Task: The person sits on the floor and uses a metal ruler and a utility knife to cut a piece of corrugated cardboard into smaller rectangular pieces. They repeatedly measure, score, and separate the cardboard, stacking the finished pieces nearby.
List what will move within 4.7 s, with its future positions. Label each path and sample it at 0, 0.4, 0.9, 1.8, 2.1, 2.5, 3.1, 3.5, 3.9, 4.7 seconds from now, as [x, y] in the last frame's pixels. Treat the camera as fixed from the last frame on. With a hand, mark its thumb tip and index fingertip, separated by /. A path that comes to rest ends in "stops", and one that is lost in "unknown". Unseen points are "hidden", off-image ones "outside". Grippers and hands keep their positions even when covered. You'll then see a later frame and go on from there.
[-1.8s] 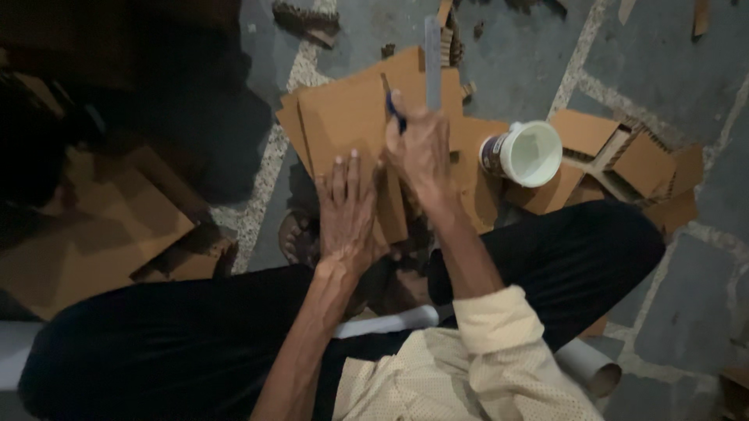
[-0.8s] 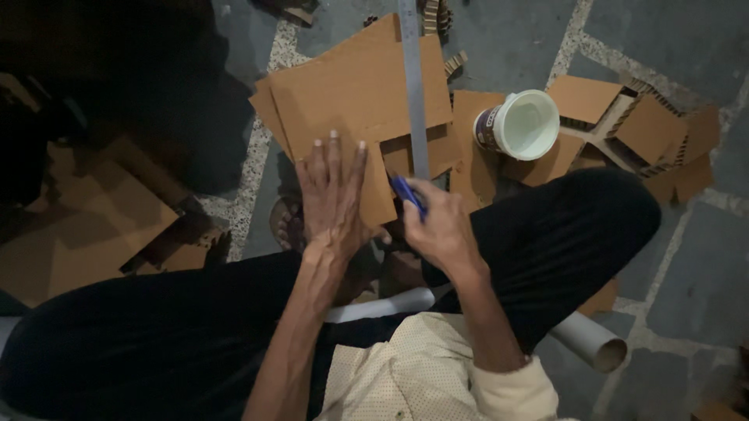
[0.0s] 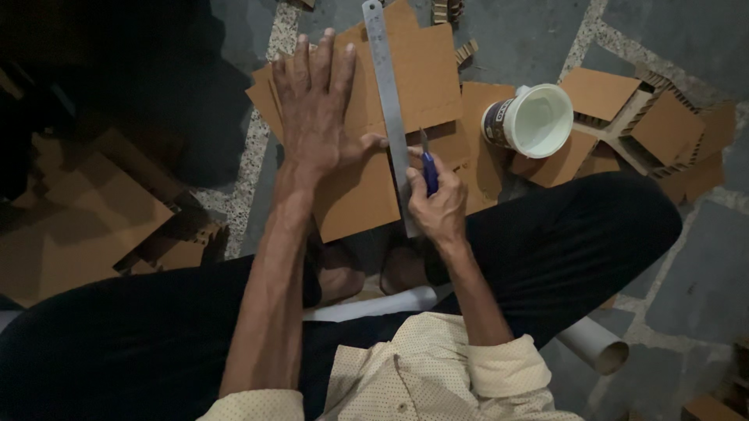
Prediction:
metal ruler: [393, 117] [388, 119] [386, 120] [386, 120] [386, 120] [389, 120] [385, 122] [382, 119] [381, 116] [408, 112]
blue utility knife: [429, 171] [424, 174] [423, 175] [423, 175] [423, 176] [424, 172] [415, 114] [391, 76] [397, 70] [444, 165]
left hand: [392, 139]/[348, 45] [392, 144]/[346, 46] [387, 146]/[345, 50] [397, 147]/[361, 54] [397, 147]/[370, 62] [388, 149]/[371, 62] [366, 135]/[368, 58] [363, 116]/[373, 55] [370, 126]/[374, 50] [383, 166]/[370, 85]
right hand: [414, 173]/[415, 154] [408, 173]/[409, 150] [407, 175]/[406, 151] [406, 175]/[406, 150] [407, 175]/[407, 150] [410, 175]/[410, 148] [414, 123]/[423, 90] [394, 83]/[391, 54] [395, 74]/[392, 48] [420, 171]/[436, 148]

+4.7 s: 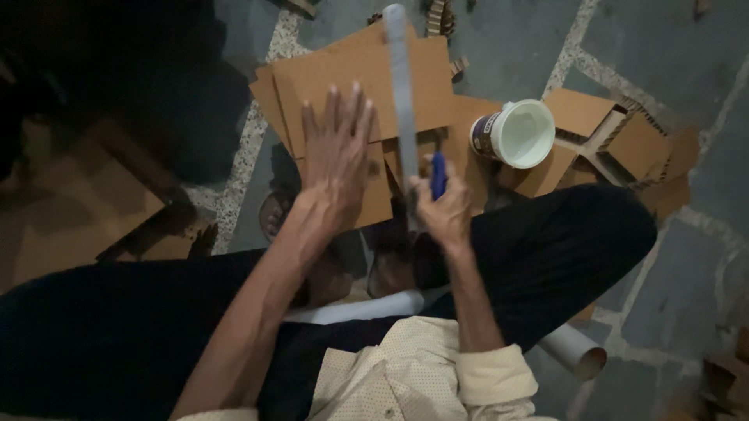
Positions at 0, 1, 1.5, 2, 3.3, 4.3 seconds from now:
metal ruler: [406, 120] [426, 83] [426, 83] [426, 83] [462, 103] [421, 98]
blue utility knife: [438, 173] [396, 82] [394, 68] [407, 134] [457, 188] [447, 143]
scored honeycomb cardboard piece: [360, 111] [358, 119] [354, 114] [355, 108] [376, 117] [363, 237]
left hand: [378, 173]/[370, 94] [360, 238]/[365, 147] [374, 239]/[365, 146] [367, 232]/[365, 147] [387, 134]/[343, 50] [330, 250]/[325, 227]
right hand: [415, 178]/[430, 157] [405, 87]/[407, 65] [402, 70]/[399, 54] [414, 136]/[408, 109] [434, 188]/[451, 176] [393, 209]/[424, 164]

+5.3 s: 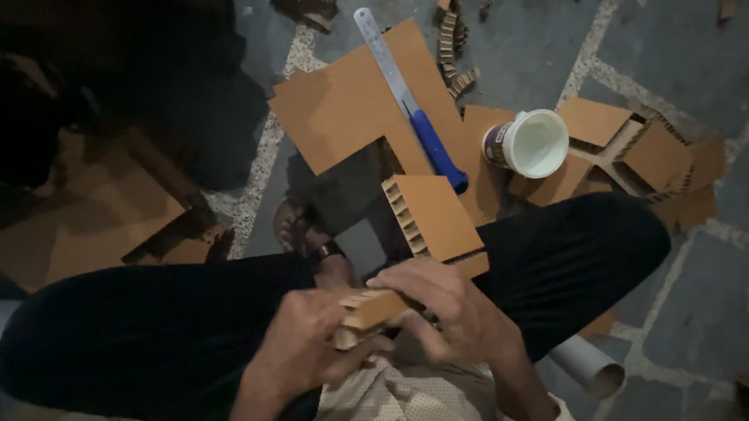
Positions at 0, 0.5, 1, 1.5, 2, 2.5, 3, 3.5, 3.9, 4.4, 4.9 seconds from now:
scored honeycomb cardboard piece: [404, 269] [411, 273] [400, 278] [387, 315] [381, 283] [384, 286] [381, 287] [376, 293] [366, 291] [369, 283] [372, 290]
narrow cardboard strip: [374, 308] [397, 311] [406, 299] [402, 247] [479, 254] hidden hidden hidden hidden hidden hidden
narrow cardboard strip: hidden hidden hidden hidden hidden [430, 285] [426, 279] [433, 273] [423, 272] [456, 245] [460, 220]
left hand: [378, 338]/[368, 292] [396, 352]/[382, 335] [396, 354]/[394, 313] [402, 358]/[396, 328] [362, 350]/[359, 316] [362, 364]/[359, 325] [357, 372]/[350, 335] [336, 373]/[333, 333] [315, 379]/[312, 337] [267, 372]/[285, 349] [313, 374]/[316, 345]
right hand: [393, 320]/[384, 275] [405, 316]/[389, 296] [418, 313]/[411, 255] [422, 277]/[421, 269] [507, 276]/[507, 236] [439, 291]/[424, 265] [429, 272]/[420, 259] [449, 274]/[439, 248] [436, 266]/[430, 250] [449, 257]/[447, 238] [496, 223]/[494, 200]

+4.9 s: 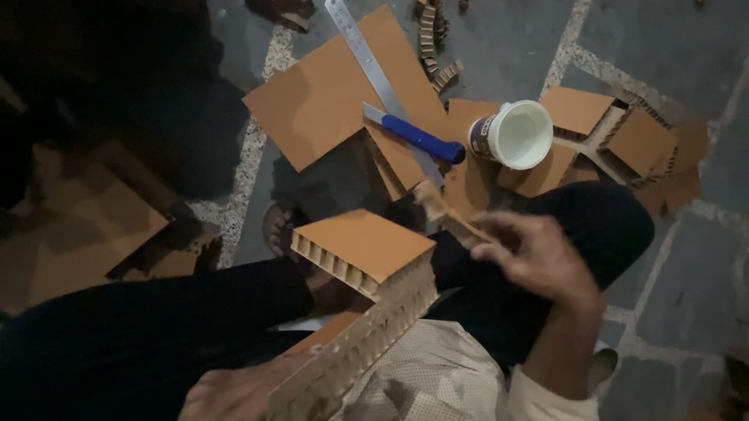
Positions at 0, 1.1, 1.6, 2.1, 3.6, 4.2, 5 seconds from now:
blue utility knife: [414, 134] [414, 134] [414, 134] [414, 134] [414, 134] [414, 134] [443, 168]
scored honeycomb cardboard piece: [369, 292] [379, 276] [386, 263] [377, 286] outside hidden hidden
L-shaped cardboard sheet: [341, 91] [341, 91] [341, 91] [341, 91] [341, 91] [363, 92] [361, 98]
narrow cardboard strip: hidden [385, 309] [408, 307] [446, 256] hidden hidden hidden
left hand: [311, 377]/[315, 349] [376, 324]/[361, 291] [411, 348]/[391, 314] [406, 353]/[405, 333] [373, 109]/outside [337, 159]/[311, 69] [336, 158]/[312, 67]
right hand: [489, 222]/[487, 199] [437, 248]/[434, 208] [406, 321]/[415, 277] [440, 259]/[432, 260] outside [590, 207]/[603, 184] [439, 204]/[464, 131]

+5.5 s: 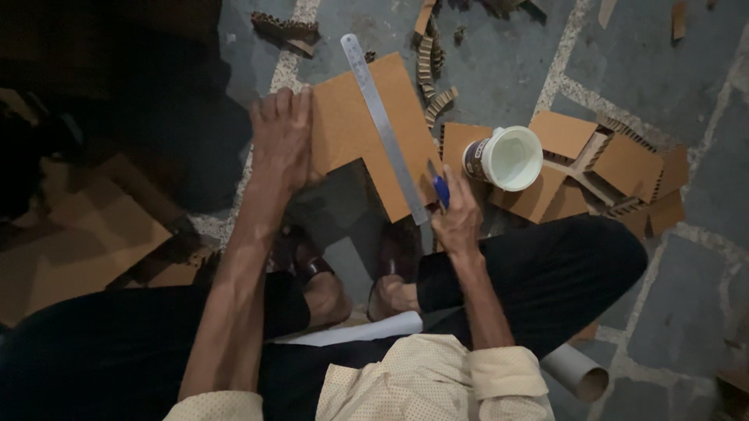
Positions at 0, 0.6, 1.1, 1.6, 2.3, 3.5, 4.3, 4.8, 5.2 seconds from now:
metal ruler: [385, 130] [385, 130] [385, 130] [385, 130] [385, 130] [381, 138] [357, 153] stops
blue utility knife: [441, 189] [462, 194] [341, 117] [340, 112] [346, 144] [423, 208] [400, 243] stops
L-shaped cardboard sheet: [356, 124] [349, 130] [334, 137] [333, 134] [331, 131] [350, 133] [335, 134] stops
left hand: [318, 177]/[306, 87] [331, 181]/[303, 89] [335, 184]/[300, 91] [326, 185]/[302, 95] [332, 182]/[299, 93] [328, 181]/[308, 92] [359, 191]/[330, 97] stops
right hand: [437, 198]/[448, 166] [449, 195]/[474, 161] [351, 127]/[348, 103] [346, 114]/[341, 103] [356, 150]/[346, 132] [406, 209]/[420, 189] [389, 244]/[392, 223] stops

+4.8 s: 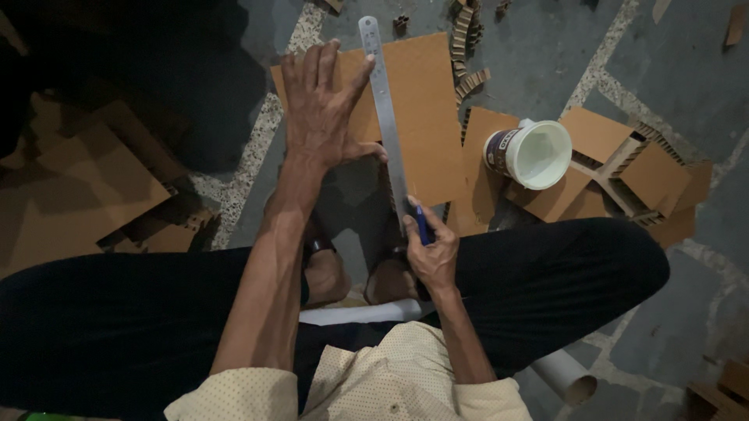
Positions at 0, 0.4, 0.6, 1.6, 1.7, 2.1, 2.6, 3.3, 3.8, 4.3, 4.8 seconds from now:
left hand: [384, 165]/[371, 60] [385, 165]/[367, 56] [389, 165]/[360, 53] [395, 164]/[345, 47] [395, 164]/[345, 49] [395, 164]/[346, 46] [387, 166]/[371, 56] stops

